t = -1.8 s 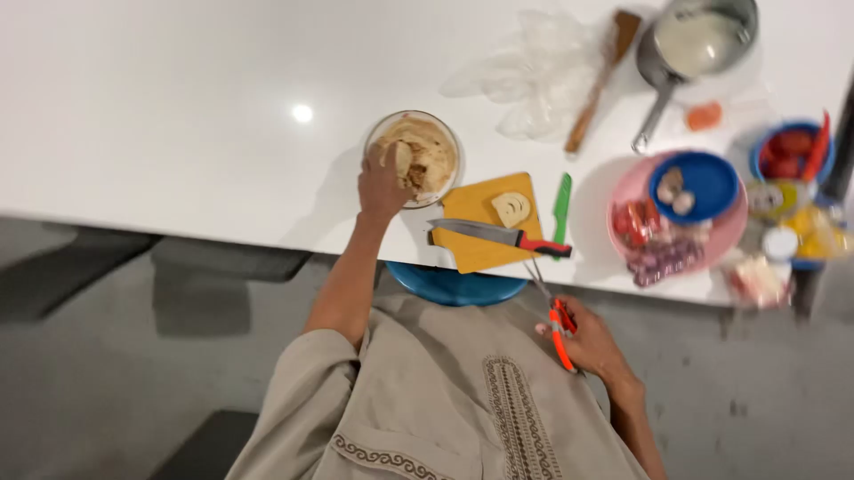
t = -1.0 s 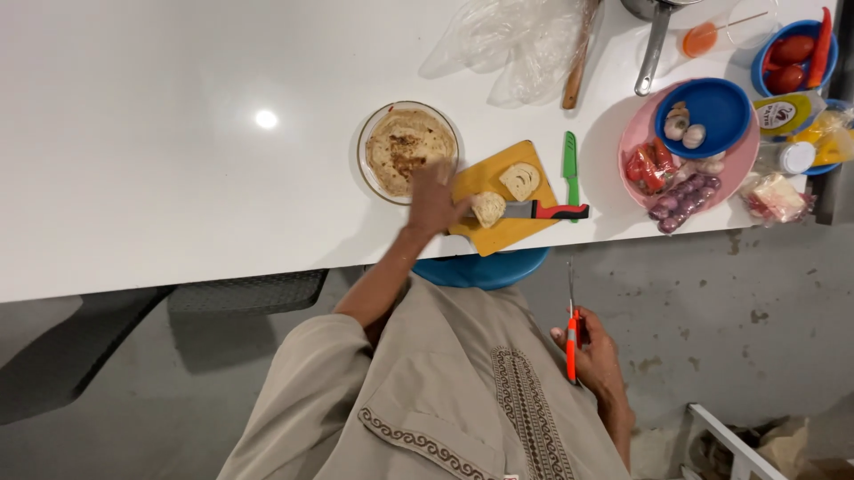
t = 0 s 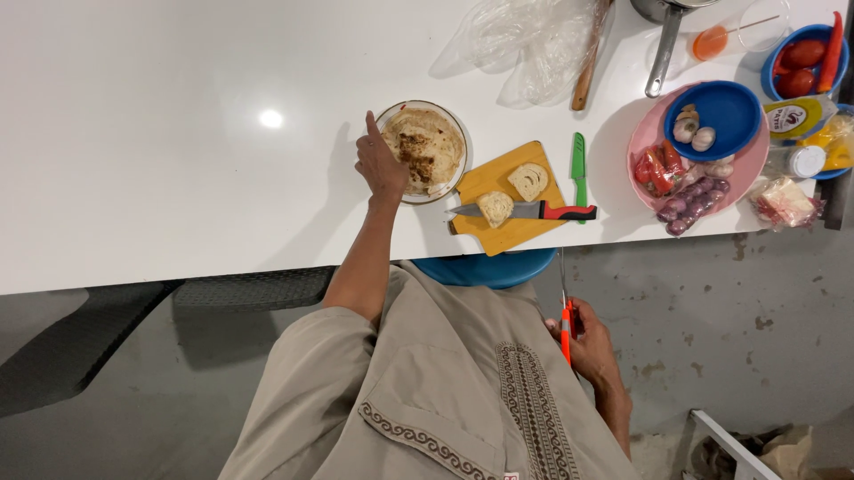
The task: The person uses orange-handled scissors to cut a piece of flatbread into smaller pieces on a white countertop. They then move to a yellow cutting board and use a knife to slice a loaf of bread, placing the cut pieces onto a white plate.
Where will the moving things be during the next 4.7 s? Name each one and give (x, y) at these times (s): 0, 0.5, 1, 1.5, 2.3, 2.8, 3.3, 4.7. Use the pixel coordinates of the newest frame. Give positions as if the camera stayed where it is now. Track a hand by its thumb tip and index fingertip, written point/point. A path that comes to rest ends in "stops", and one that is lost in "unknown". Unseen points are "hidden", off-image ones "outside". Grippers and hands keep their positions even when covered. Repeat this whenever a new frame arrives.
browned flatbread piece: (419, 156) (422, 162) (392, 157) (378, 155) (381, 152) (381, 151) (385, 144) (396, 166)
round spotted flatbread: (428, 141) (431, 149) (404, 144) (396, 151) (397, 149) (388, 141) (381, 130) (403, 153)
left hand: (394, 166)/(366, 116) (390, 158)/(375, 126) (361, 157)/(357, 147) (357, 168)/(355, 160) (360, 160)/(356, 159) (354, 144)/(353, 134) (339, 146)/(347, 135) (375, 183)/(360, 129)

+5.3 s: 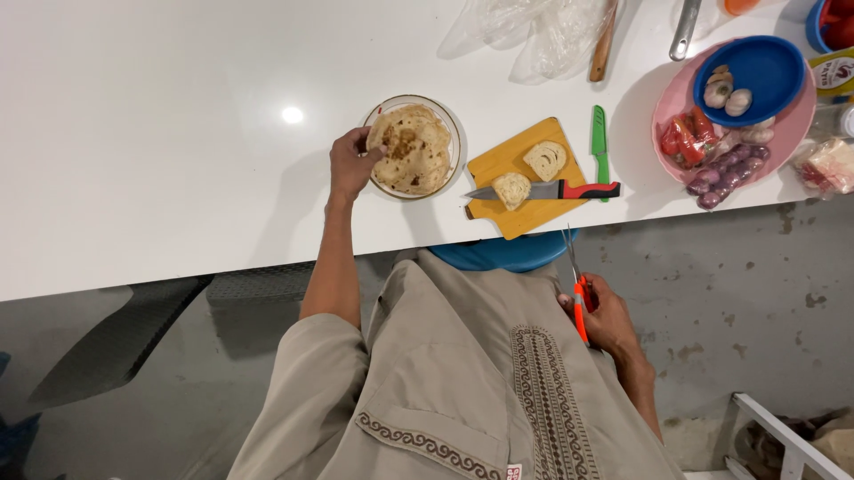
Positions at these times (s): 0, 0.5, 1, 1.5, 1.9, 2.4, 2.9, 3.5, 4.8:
orange-handled scissors: (578, 291) (574, 290) (573, 285) (513, 255) (449, 214) (446, 210) (446, 208) (452, 208) (440, 184)
browned flatbread piece: (396, 139) (396, 142) (399, 149) (393, 147) (407, 154) (407, 150) (405, 154) (411, 159) (411, 163)
left hand: (386, 152)/(380, 135) (389, 174)/(369, 125) (377, 167)/(383, 136) (381, 163)/(369, 147) (394, 167)/(373, 143) (404, 173)/(382, 138) (406, 175)/(379, 141) (417, 183)/(390, 143) (419, 187)/(400, 149)
right hand: (559, 298)/(580, 281) (557, 297)/(578, 279) (557, 293)/(576, 272) (501, 273)/(511, 240) (437, 221)/(439, 219) (431, 216)/(439, 215) (430, 216)/(441, 218) (435, 213)/(445, 219) (424, 181)/(432, 195)

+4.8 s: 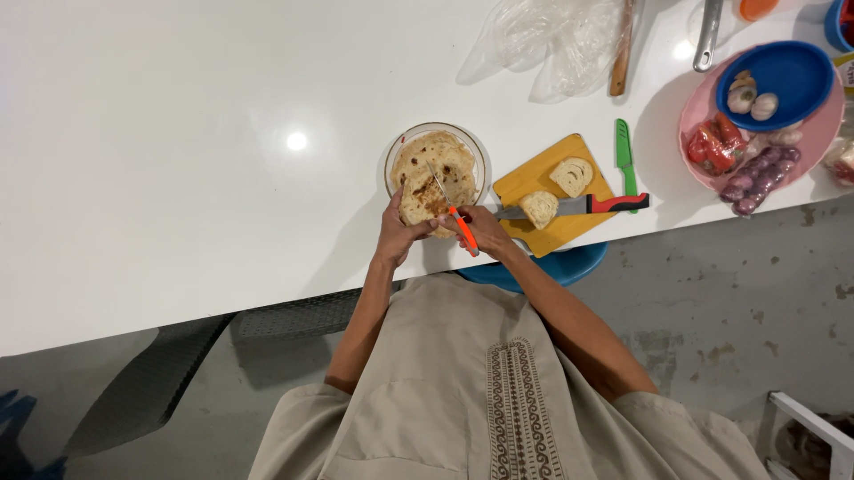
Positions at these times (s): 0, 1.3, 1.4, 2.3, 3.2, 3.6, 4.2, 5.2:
orange-handled scissors: (455, 215) (542, 253) (546, 253) (550, 246) (553, 246) (511, 230) (497, 184) (445, 225)
browned flatbread piece: (426, 197) (392, 177) (381, 179) (369, 162) (398, 173) (489, 233) (447, 198) (422, 174)
left hand: (435, 222)/(413, 183) (391, 183)/(377, 165) (387, 182)/(369, 167) (359, 172)/(347, 155) (383, 178)/(384, 166) (476, 236)/(483, 225) (428, 204)/(425, 184) (414, 184)/(399, 168)
right hand: (440, 215)/(447, 225) (528, 270)/(527, 254) (532, 269)/(529, 255) (536, 260)/(530, 243) (528, 260)/(540, 227) (507, 240)/(513, 209) (476, 205)/(488, 177) (432, 236)/(437, 231)

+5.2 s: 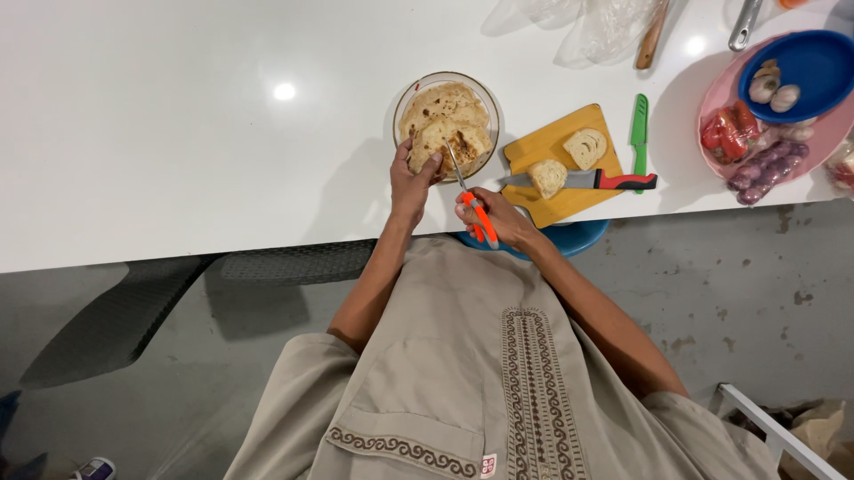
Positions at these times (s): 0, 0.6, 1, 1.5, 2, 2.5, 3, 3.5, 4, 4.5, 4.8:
orange-handled scissors: (468, 199) (468, 195) (471, 202) (467, 196) (466, 197) (455, 186) (449, 186) (450, 179) (471, 157) (478, 137) (470, 205)
browned flatbread piece: (447, 145) (448, 147) (439, 145) (435, 155) (432, 157) (423, 168) (413, 171) (421, 178) (427, 184) (433, 159) (427, 134)
left hand: (438, 154)/(423, 137) (442, 157)/(425, 139) (433, 158)/(417, 140) (440, 163)/(417, 142) (439, 162)/(416, 141) (437, 171)/(423, 149) (428, 172)/(418, 153) (436, 182)/(426, 163) (425, 196)/(423, 161) (429, 172)/(422, 149) (421, 153)/(404, 125)
right hand: (456, 208)/(458, 205) (454, 201)/(460, 204) (459, 211)/(460, 206) (457, 204)/(455, 204) (451, 204)/(457, 205) (442, 190)/(447, 198) (434, 189)/(443, 198) (434, 182)/(444, 197) (452, 179)/(461, 149) (452, 153)/(467, 133) (455, 218)/(459, 205)

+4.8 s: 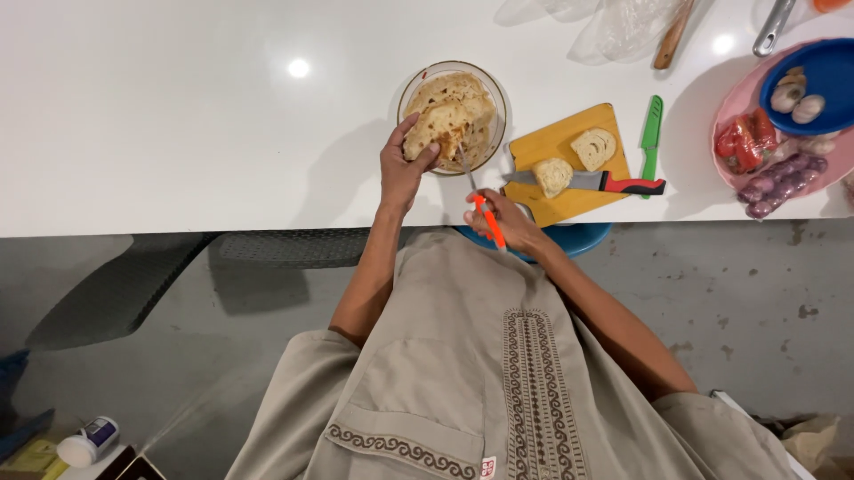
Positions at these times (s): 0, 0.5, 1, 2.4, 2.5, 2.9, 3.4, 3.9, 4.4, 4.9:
orange-handled scissors: (480, 203) (467, 191) (467, 192) (462, 178) (462, 179) (463, 169) (487, 189) (571, 238) (609, 272) (615, 283)
browned flatbread piece: (443, 128) (441, 136) (440, 136) (451, 146) (449, 146) (454, 149) (428, 144) (446, 153) (531, 194) (595, 199)
left hand: (436, 147)/(420, 117) (443, 149)/(427, 117) (443, 150)/(427, 118) (436, 143)/(445, 151) (435, 144)/(444, 151) (438, 149)/(447, 159) (414, 137)/(418, 142) (434, 164)/(427, 143) (492, 192)/(481, 188) (538, 210)/(557, 163)
right hand: (465, 215)/(469, 202) (453, 198)/(454, 195) (454, 200)/(454, 197) (447, 182)/(456, 193) (446, 183)/(456, 193) (445, 173)/(461, 188) (470, 199)/(478, 189) (551, 242)/(561, 228) (594, 268)/(596, 259) (600, 279)/(603, 270)

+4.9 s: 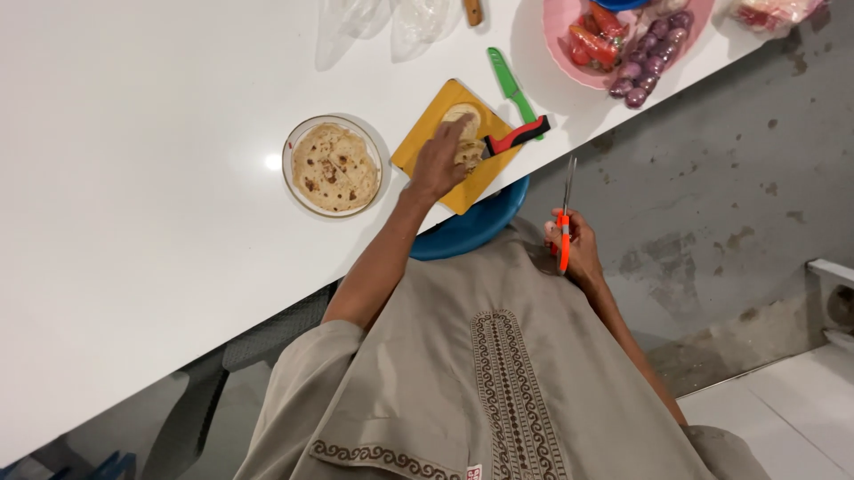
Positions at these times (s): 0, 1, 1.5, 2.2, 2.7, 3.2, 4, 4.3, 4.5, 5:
orange-handled scissors: (564, 224) (568, 232) (552, 227) (492, 229) (487, 227) (491, 222) (479, 217) stops
browned flatbread piece: (468, 149) (473, 144) (431, 105) stops
round spotted flatbread: (334, 168) (334, 168) (334, 168) (334, 168) (334, 168) (347, 105) (295, 138) (297, 132) (291, 117) (301, 118)
left hand: (466, 167)/(469, 114) (455, 135)/(453, 120) (319, 162)/(303, 146) (373, 140)/(380, 117) (359, 116)/(358, 104) (347, 123)/(331, 79) (326, 135)/(316, 114) stops
right hand: (547, 223)/(553, 213) (550, 232)/(556, 221) (535, 232)/(546, 214) (472, 232)/(482, 212) (467, 230)/(479, 211) (470, 225)/(484, 207) (459, 226)/(475, 205) (462, 227)/(474, 204) (461, 220)/(475, 201) (460, 218)/(473, 200)

